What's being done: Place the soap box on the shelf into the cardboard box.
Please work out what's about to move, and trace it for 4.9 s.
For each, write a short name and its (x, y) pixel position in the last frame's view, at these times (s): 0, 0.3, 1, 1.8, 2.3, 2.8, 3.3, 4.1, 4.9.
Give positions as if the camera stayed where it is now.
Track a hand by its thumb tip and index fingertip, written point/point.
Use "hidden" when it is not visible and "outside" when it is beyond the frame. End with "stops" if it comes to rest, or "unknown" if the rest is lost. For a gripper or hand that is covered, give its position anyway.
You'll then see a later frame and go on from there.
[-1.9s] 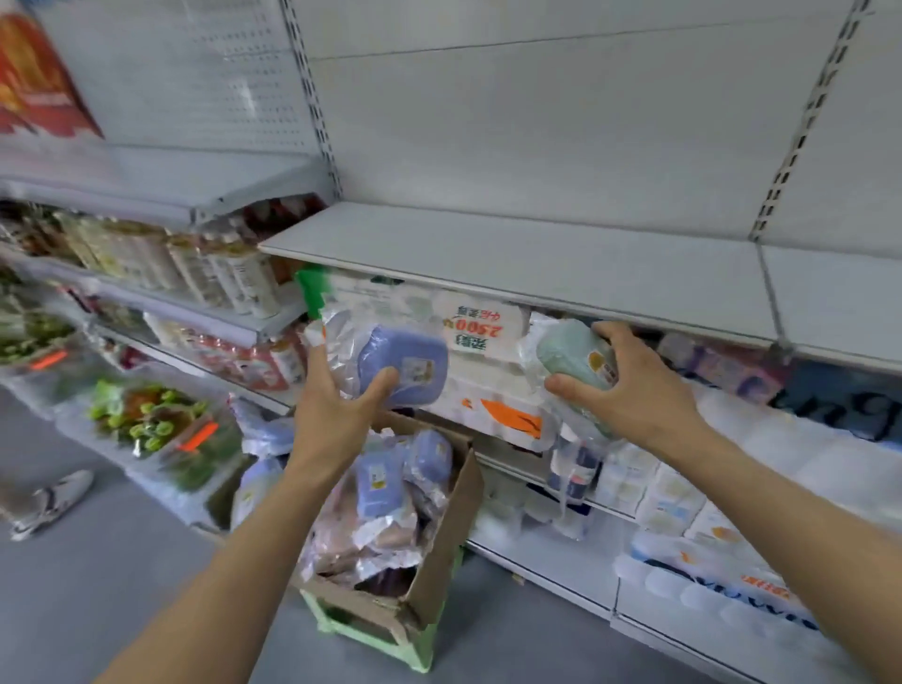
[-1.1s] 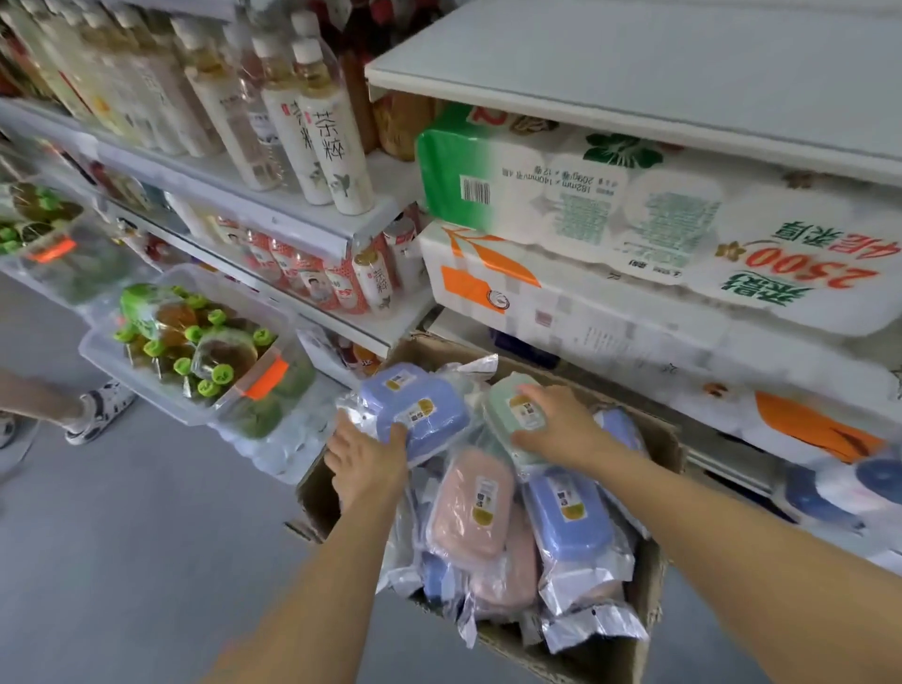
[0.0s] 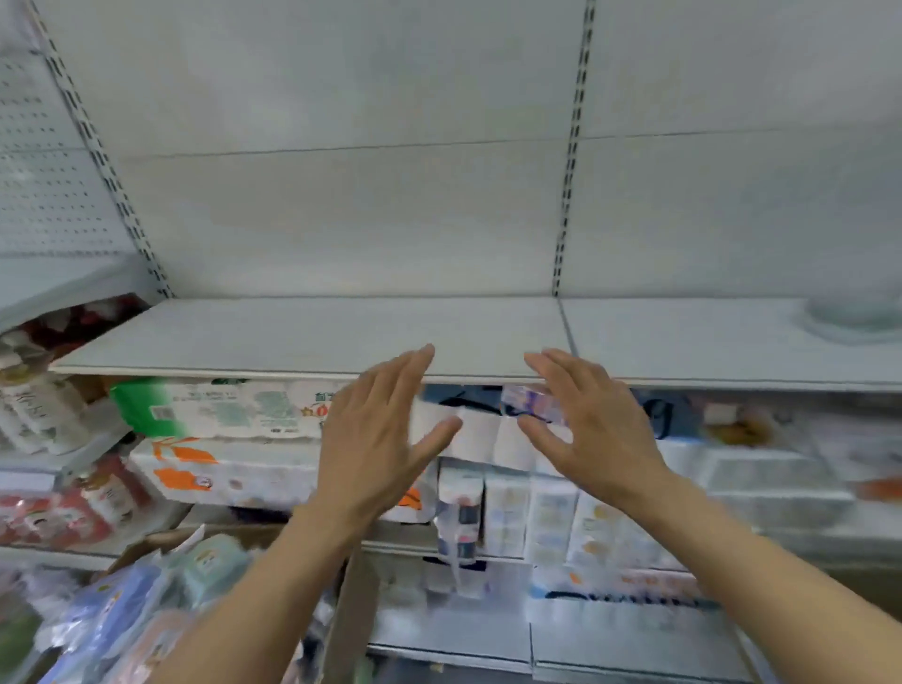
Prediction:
green wrapped soap box: (853, 313) (853, 313) (853, 313) (857, 300) (815, 298) (789, 296) (793, 330) (161, 522) (131, 596)
blue wrapped soap box: hidden outside outside outside outside outside (900, 312) (265, 471) (209, 555)
left hand: (455, 414)/(426, 352) (740, 352)/(697, 286) outside (886, 312)/(867, 281) (849, 306)/(817, 275) (817, 301)/(785, 270) (816, 350)/(769, 277) (183, 531)/(143, 470) (149, 584)/(114, 553)
right hand: (524, 416)/(530, 361) (819, 365)/(847, 292) outside outside (888, 277)/outside outside (893, 343)/(882, 315) (287, 497)/(291, 462) (273, 528)/(265, 538)

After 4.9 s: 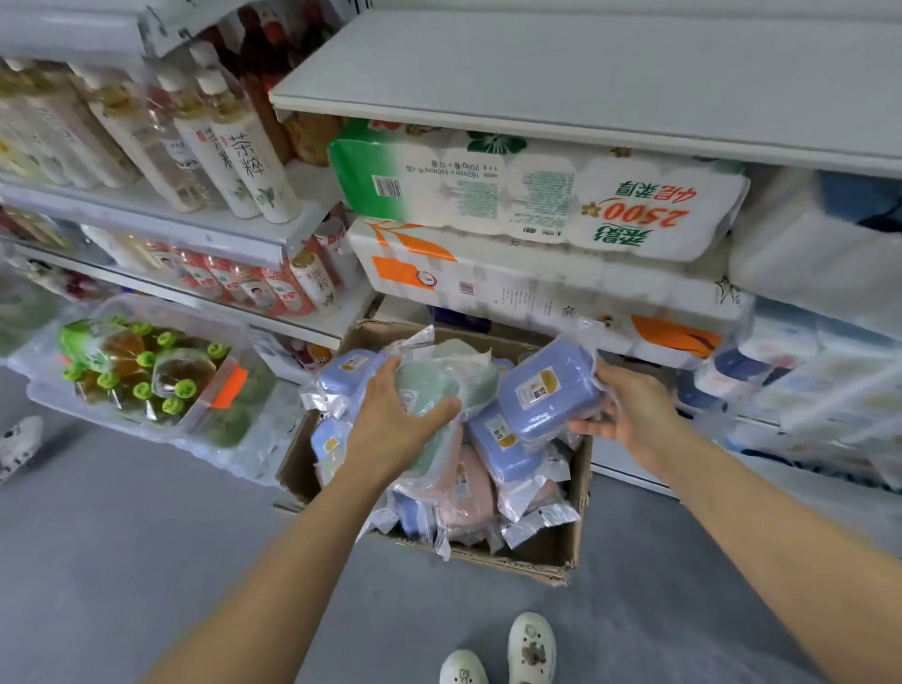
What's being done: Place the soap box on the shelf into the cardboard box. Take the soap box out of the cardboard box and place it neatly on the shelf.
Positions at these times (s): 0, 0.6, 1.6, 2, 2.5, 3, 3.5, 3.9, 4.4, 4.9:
green wrapped soap box: (424, 402) (584, 433) outside outside outside outside outside outside outside outside
blue wrapped soap box: (548, 388) (678, 442) outside outside outside outside outside outside stops
left hand: (456, 398)/(395, 353) (639, 403)/(631, 413) outside outside outside outside outside outside outside outside
right hand: (587, 362)/(573, 370) (755, 376)/(709, 390) outside outside outside outside outside outside outside outside

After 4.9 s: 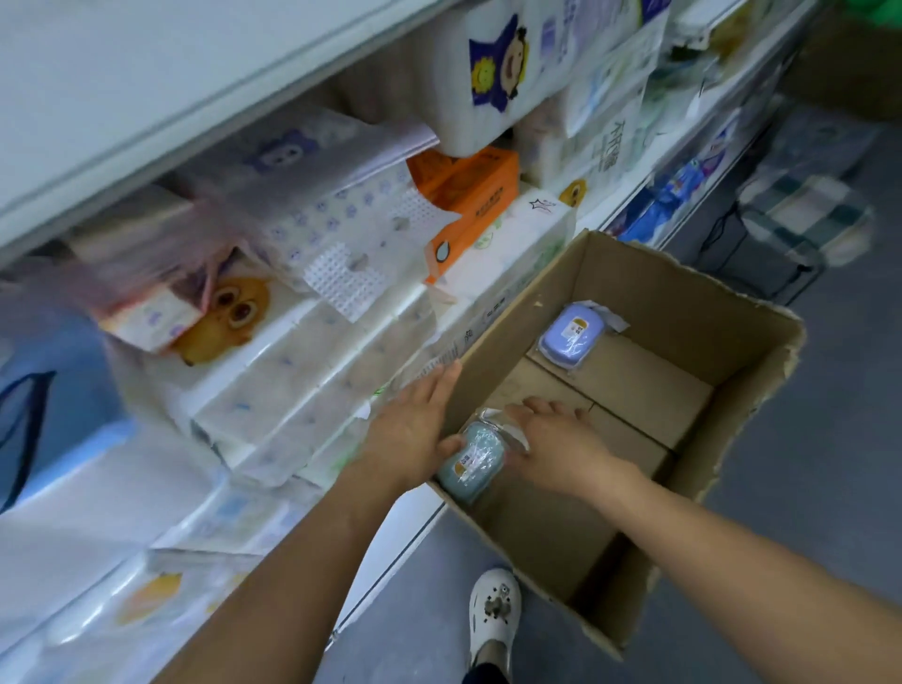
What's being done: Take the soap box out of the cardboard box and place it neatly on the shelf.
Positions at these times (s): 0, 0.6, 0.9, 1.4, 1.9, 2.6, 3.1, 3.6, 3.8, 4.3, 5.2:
green wrapped soap box: hidden hidden outside outside outside hidden outside (363, 580) (437, 440) (545, 429) (535, 484)
blue wrapped soap box: hidden hidden outside outside outside outside outside (569, 521) (573, 402) (610, 366) (612, 371)
left hand: (464, 433)/(453, 355) outside unknown
right hand: (504, 445)/(509, 400) outside unknown

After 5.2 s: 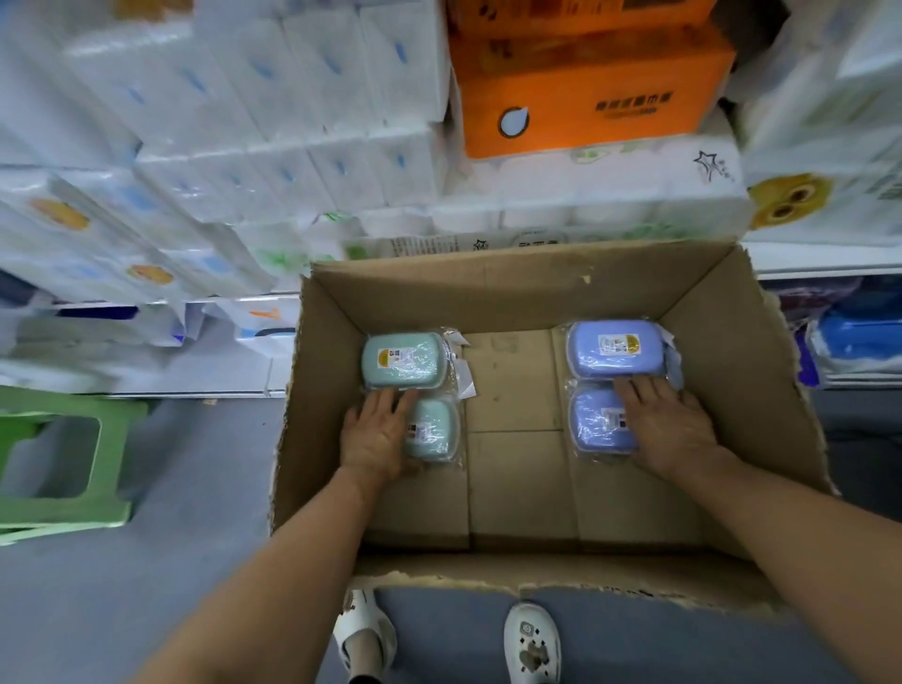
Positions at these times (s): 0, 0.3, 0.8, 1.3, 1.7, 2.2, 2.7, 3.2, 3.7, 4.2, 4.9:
blue wrapped soap box: outside outside outside outside outside outside outside outside outside outside (492, 355)
blue wrapped soap box: outside outside outside outside outside outside outside outside outside outside (713, 361)
left hand: (422, 461)/(412, 384) (399, 409)/(361, 333) outside unknown
right hand: (630, 444)/(621, 371) (567, 413)/(576, 355) outside unknown

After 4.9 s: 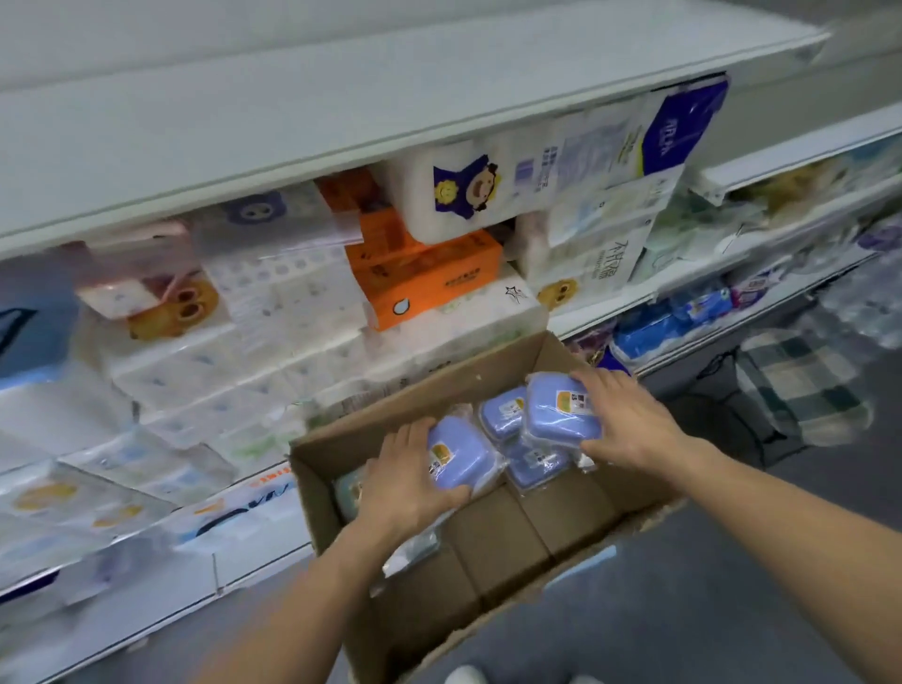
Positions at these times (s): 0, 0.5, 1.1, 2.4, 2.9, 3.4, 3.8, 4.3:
blue wrapped soap box: (459, 451) (516, 476) (582, 494) hidden hidden hidden hidden hidden
blue wrapped soap box: (562, 408) (508, 412) stops
left hand: (470, 482)/(435, 416) (529, 502)/(495, 450) (586, 520)/(564, 464) outside unknown
right hand: (572, 443)/(571, 370) (527, 425)/(504, 384) (546, 416)/(510, 385) outside outside outside outside outside

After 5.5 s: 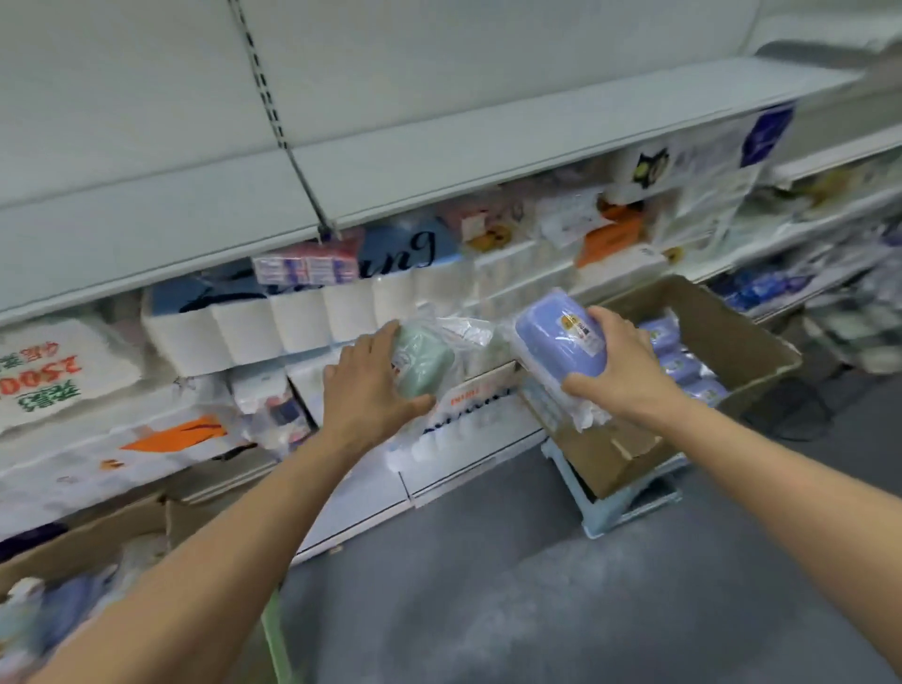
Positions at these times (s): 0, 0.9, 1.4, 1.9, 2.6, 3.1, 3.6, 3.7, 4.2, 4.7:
green wrapped soap box: (420, 360) (624, 337) (612, 392) (624, 416) (561, 376) (582, 365) (587, 364) (587, 364) hidden hidden
blue wrapped soap box: (561, 338) (691, 308) (672, 332) (679, 356) (673, 355) (685, 349) (737, 303) (754, 288) hidden hidden
left hand: (438, 396)/(397, 320) (636, 356)/(606, 308) (632, 402)/(603, 364) (645, 425)/(617, 389) (570, 384)/(557, 352) (605, 371)/(575, 335) (603, 322)/(546, 296) (563, 339)/(499, 314) (251, 513)/(174, 484) outside
right hand: (566, 381)/(589, 311) (712, 330)/(703, 283) (695, 345)/(665, 316) (698, 368)/(664, 339) (693, 366)/(668, 340) (685, 354)/(666, 334) (631, 305)/(610, 264) (596, 307)/(576, 265) (312, 422)/(296, 368) (105, 506)/(89, 465)

